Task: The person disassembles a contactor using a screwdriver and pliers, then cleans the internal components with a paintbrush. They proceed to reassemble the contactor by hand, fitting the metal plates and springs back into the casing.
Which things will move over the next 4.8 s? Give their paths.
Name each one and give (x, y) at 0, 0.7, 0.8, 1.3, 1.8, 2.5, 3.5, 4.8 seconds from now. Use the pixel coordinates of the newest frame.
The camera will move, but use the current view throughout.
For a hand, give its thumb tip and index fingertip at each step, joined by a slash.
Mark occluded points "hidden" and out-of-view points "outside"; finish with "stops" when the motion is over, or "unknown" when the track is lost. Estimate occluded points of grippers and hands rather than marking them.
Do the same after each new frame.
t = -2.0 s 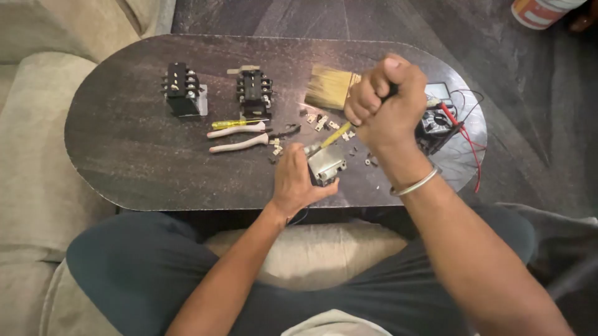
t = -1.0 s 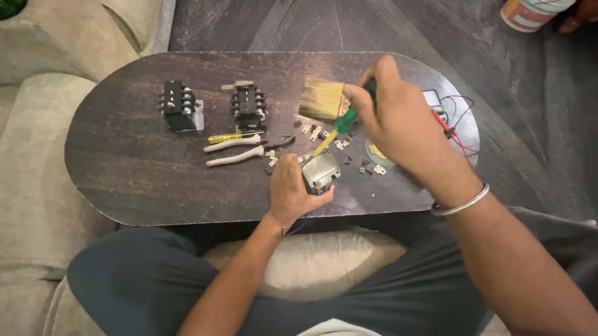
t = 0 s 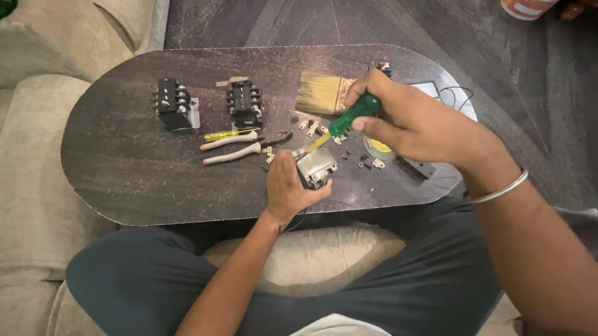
right hand: (354, 127)/(353, 100) (357, 129)/(348, 104) (361, 132)/(350, 105) (350, 116)/(363, 87) (351, 97)/(369, 81) (351, 103)/(365, 94) (356, 101)/(358, 93) (356, 103)/(375, 95)

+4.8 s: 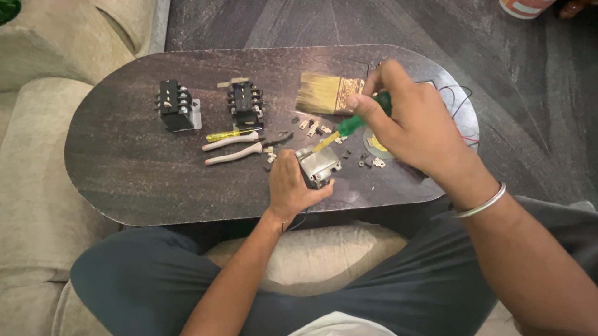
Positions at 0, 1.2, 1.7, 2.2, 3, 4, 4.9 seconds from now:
right hand: (355, 102)/(374, 93) (365, 118)/(363, 83) (365, 111)/(372, 82) (359, 117)/(361, 89) (356, 103)/(360, 84) (360, 110)/(364, 83) (357, 104)/(379, 83)

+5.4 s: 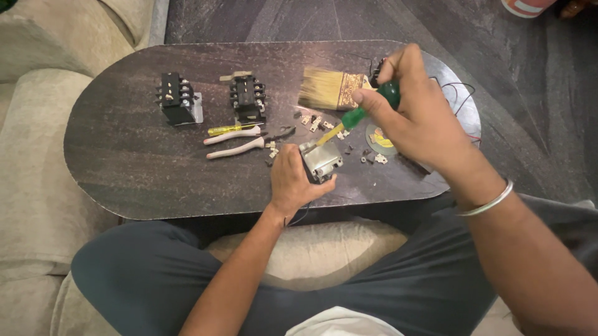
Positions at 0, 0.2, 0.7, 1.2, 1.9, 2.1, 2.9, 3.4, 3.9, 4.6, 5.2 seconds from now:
green-handled screwdriver: (351, 119) (348, 116) (347, 117) (350, 114) (400, 97) (405, 152) hidden hidden hidden (398, 135) (463, 138)
metal base plate: (322, 158) (322, 158) (322, 157) (322, 156) (322, 155) (318, 158) (320, 156) (321, 154) (323, 154) (319, 158) (365, 157)
right hand: (361, 96)/(388, 79) (370, 107)/(367, 88) (364, 103)/(374, 78) (369, 103)/(370, 82) (370, 106)/(372, 99) (328, 155)/(325, 146) (315, 152)/(318, 146) (369, 121)/(370, 118) (363, 145)/(361, 140) (338, 175)/(314, 137) (384, 179)/(366, 139)

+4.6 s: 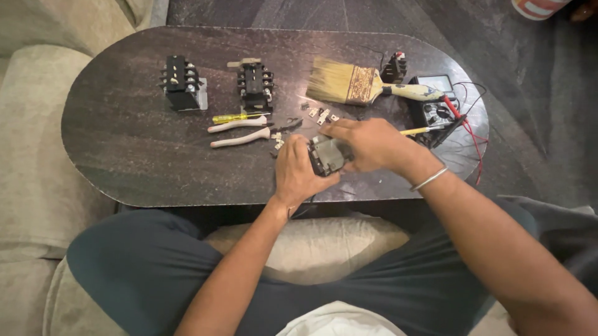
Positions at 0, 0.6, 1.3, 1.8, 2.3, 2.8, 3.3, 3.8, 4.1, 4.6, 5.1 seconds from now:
green-handled screwdriver: (409, 133) (473, 139) (438, 141) (407, 132) (399, 127) (396, 128) (395, 130) (400, 139) (399, 141) stops
black contactor housing: (323, 160) (327, 155) (328, 154) (326, 156) (324, 155) (324, 155) (323, 155) (322, 153) (321, 152) (322, 153) (319, 142)
metal base plate: (330, 152) (375, 153) (354, 182) stops
coil and iron core assembly: hidden (327, 153) (329, 152) (328, 155) (328, 156) (327, 155) (328, 155) (329, 158) (332, 161) stops
left hand: (336, 169)/(309, 142) (338, 169)/(309, 142) (340, 169)/(310, 142) (343, 170)/(307, 140) (346, 175)/(306, 136) (343, 173)/(306, 137) (342, 173)/(306, 137) (346, 182)/(306, 138) (342, 175)/(308, 139) (330, 166)/(312, 140) (325, 155)/(301, 132)
right hand: (345, 170)/(322, 129) (391, 176)/(374, 135) (367, 167)/(353, 138) (346, 167)/(322, 138) (341, 161)/(321, 140) (339, 162)/(322, 137) (343, 163)/(324, 139) (345, 165)/(329, 146) (347, 168)/(333, 150) (350, 167)/(338, 148) (348, 171)/(336, 156)

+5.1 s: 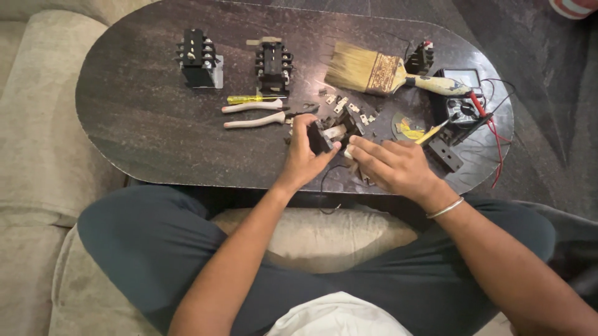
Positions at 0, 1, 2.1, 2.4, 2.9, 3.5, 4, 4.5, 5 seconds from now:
green-handled screwdriver: (423, 138) (411, 149) (392, 149) (383, 161) (389, 173) stops
black contactor housing: (334, 132) (296, 105) (306, 117) (324, 129) (331, 138) (330, 140) (327, 134) (319, 142) (329, 133)
coil and iron core assembly: (352, 156) (339, 141) (343, 151) stops
left hand: (338, 145)/(316, 120) (304, 119)/(274, 98) (314, 132)/(281, 107) (331, 148)/(304, 117) (337, 156)/(313, 124) (340, 159)/(315, 128) (331, 149)/(310, 120) (335, 155)/(316, 123) (331, 147)/(312, 120)
right hand: (363, 164)/(352, 147) (340, 157)/(352, 125) (347, 165)/(344, 149) (365, 149)/(373, 138) (366, 147)/(366, 133) (359, 146)/(359, 136) (401, 119)/(400, 118) (331, 137)/(327, 123) (430, 95)/(421, 100)

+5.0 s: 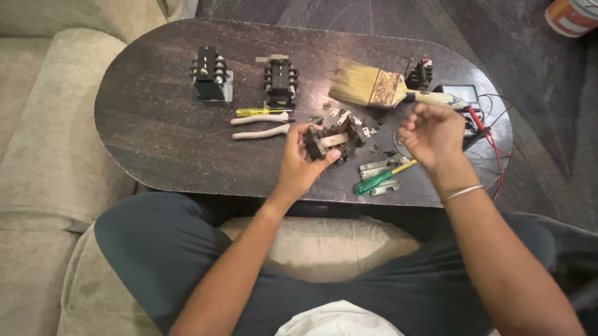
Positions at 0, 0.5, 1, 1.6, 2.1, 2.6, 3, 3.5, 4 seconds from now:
green-handled screwdriver: (389, 174) (389, 174) (389, 174) (389, 174) (389, 174) (389, 174) (389, 174) (393, 180) (458, 149)
black contactor housing: (334, 141) (329, 140) (327, 138) (327, 136) (337, 145) (336, 146) (335, 149) (304, 153) (305, 156)
left hand: (335, 154)/(318, 129) (333, 151)/(313, 130) (331, 150)/(311, 128) (330, 149)/(310, 127) (340, 162)/(320, 131) (344, 167)/(322, 131) (343, 168)/(321, 134) (309, 165)/(289, 137) (309, 166)/(290, 140)
right hand: (430, 106)/(421, 111) (421, 123)/(402, 117) (422, 109)/(420, 120) (434, 120)/(430, 110) (393, 126)/(393, 117) (385, 146)/(386, 131) (395, 155)/(390, 145) (398, 179)/(389, 173) (430, 145)/(434, 140)

